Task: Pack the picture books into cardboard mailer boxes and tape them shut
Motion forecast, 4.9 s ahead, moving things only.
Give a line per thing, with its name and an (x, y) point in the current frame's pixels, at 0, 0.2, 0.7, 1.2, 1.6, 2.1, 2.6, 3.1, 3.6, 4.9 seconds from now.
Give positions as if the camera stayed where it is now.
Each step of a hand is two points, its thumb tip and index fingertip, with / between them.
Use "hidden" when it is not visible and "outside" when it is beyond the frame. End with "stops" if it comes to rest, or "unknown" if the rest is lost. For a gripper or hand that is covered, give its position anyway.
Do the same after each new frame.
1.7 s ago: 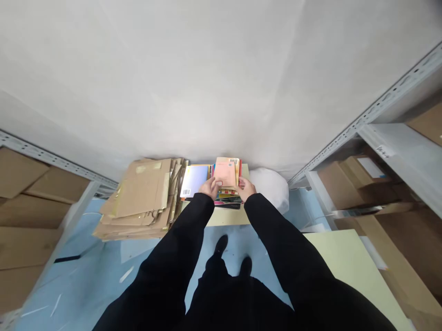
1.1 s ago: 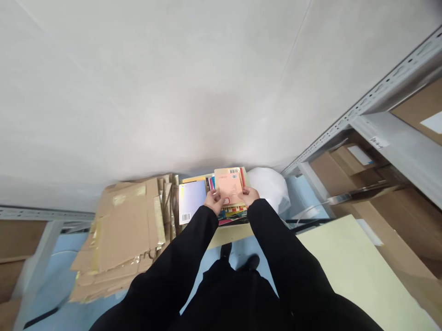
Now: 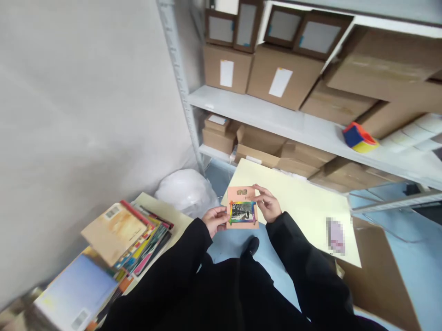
small pink picture book: (242, 208) (271, 206) (288, 204) (286, 199) (286, 195) (292, 198) (290, 194) (290, 196) (295, 196) (264, 182)
left hand: (232, 217)/(231, 211) (263, 213)/(258, 208) (280, 211)/(273, 205) (277, 207)/(275, 207) (273, 197)/(270, 197) (277, 201)/(276, 202) (279, 198)/(275, 199) (278, 203)/(276, 203) (283, 203)/(284, 204) (256, 189)/(254, 192)
right hand: (256, 200)/(254, 201) (284, 204)/(281, 194) (291, 208)/(292, 209) (295, 195)/(294, 197) (298, 194)/(295, 191) (298, 192)/(294, 187) (299, 190)/(297, 191) (304, 192)/(300, 192) (305, 189)/(299, 186) (269, 191)/(269, 191)

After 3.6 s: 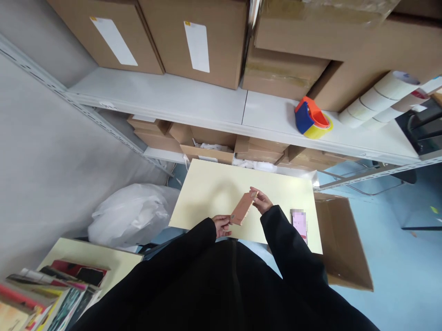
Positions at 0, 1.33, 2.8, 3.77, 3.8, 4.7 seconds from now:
small pink picture book: (243, 208) (212, 193) (200, 171) stops
white foam wrapping sheet: hidden hidden hidden (133, 211) (133, 210) (62, 217)
left hand: (231, 219)/(233, 219) (202, 204)/(203, 206) (144, 238)/(140, 235) (93, 233)/(99, 228) (92, 233)/(97, 227) outside
right hand: (253, 198)/(251, 191) (217, 204)/(220, 200) (175, 198)/(173, 195) (109, 215)/(110, 216) (107, 214)/(107, 215) (74, 198)/(77, 184)

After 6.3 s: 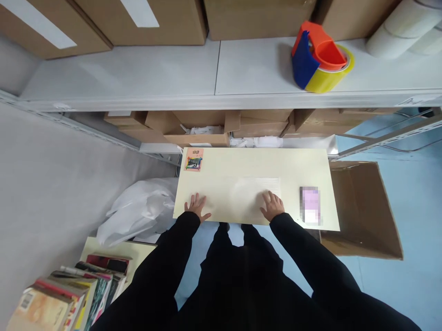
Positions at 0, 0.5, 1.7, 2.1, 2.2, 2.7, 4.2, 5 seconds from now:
small pink picture book: (194, 160) (194, 160) (197, 160) (196, 159) (196, 160) (193, 159) (251, 195) (252, 195)
right hand: (262, 208)/(263, 195) (227, 184)/(230, 174) (202, 162)/(204, 152) (203, 158)/(203, 151) (202, 158)/(201, 149) (199, 157)/(199, 150) (256, 189)/(256, 187) (266, 195)/(268, 189)

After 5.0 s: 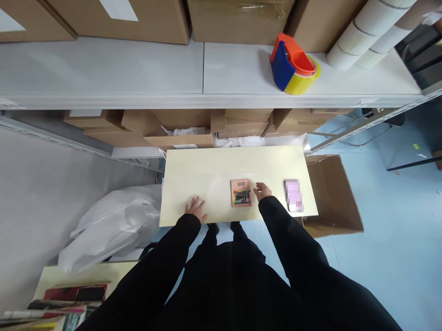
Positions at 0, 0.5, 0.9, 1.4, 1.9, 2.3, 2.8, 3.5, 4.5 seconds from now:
small pink picture book: (241, 193) (241, 192) (241, 192) (243, 191) (255, 189) (251, 188) (238, 185) (236, 190) (237, 190)
white foam wrapping sheet: (218, 196) (218, 196) (222, 195) (224, 195) (226, 191) (221, 191) (216, 192) stops
left hand: (206, 216)/(204, 202) (238, 225)/(239, 209) (237, 225)/(240, 208) (235, 225)/(239, 208) (201, 218)/(201, 204) (197, 220)/(197, 207) (196, 220)/(196, 208) (200, 221)/(200, 207) (228, 222)/(232, 204)
right hand: (255, 191)/(255, 185) (248, 207)/(257, 197) (248, 202)/(251, 198) (252, 203)/(254, 200) (262, 200)/(264, 198) (258, 201)/(257, 198) (238, 204)/(236, 200) (226, 208)/(229, 197) (245, 201)/(245, 197)

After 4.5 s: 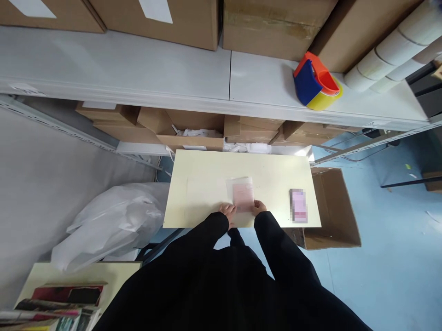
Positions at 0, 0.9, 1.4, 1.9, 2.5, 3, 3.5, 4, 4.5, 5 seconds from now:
small pink picture book: (243, 196) (240, 191) (234, 193) (233, 193) (219, 191) (214, 196) (211, 196) (209, 195) (204, 190) (197, 166)
white foam wrapping sheet: (222, 198) (222, 195) (223, 195) (222, 195) (213, 194) (213, 196) (211, 196) (209, 195) (203, 190) (197, 166)
left hand: (234, 227)/(238, 209) (203, 224)/(202, 208) (205, 217)/(204, 207) (204, 211)/(199, 202) (204, 207)/(205, 205) (208, 212)/(206, 205) (199, 207)/(196, 197) (208, 229)/(209, 211) (192, 204)/(195, 202) (188, 186)/(188, 174)
right hand: (251, 207)/(250, 203) (243, 210)/(242, 202) (226, 211)/(227, 202) (237, 207)/(244, 198) (218, 210)/(220, 200) (216, 209)/(217, 200) (215, 214)/(215, 205) (227, 210)/(218, 198) (215, 196)/(215, 188) (202, 174)/(203, 169)

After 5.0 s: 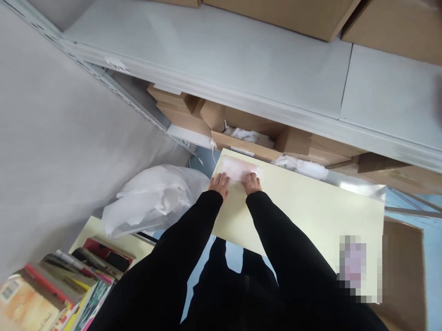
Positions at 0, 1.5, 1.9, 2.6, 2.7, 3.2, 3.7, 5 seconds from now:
brown cardboard mailer box: hidden outside outside outside outside outside outside (323, 273)
left hand: (227, 192)/(229, 179) (176, 308)/(167, 287) outside outside outside outside outside (275, 272)/(257, 232)
right hand: (243, 182)/(245, 177) (227, 239)/(222, 230) outside/(117, 328) outside outside outside outside (369, 290)/(361, 273)

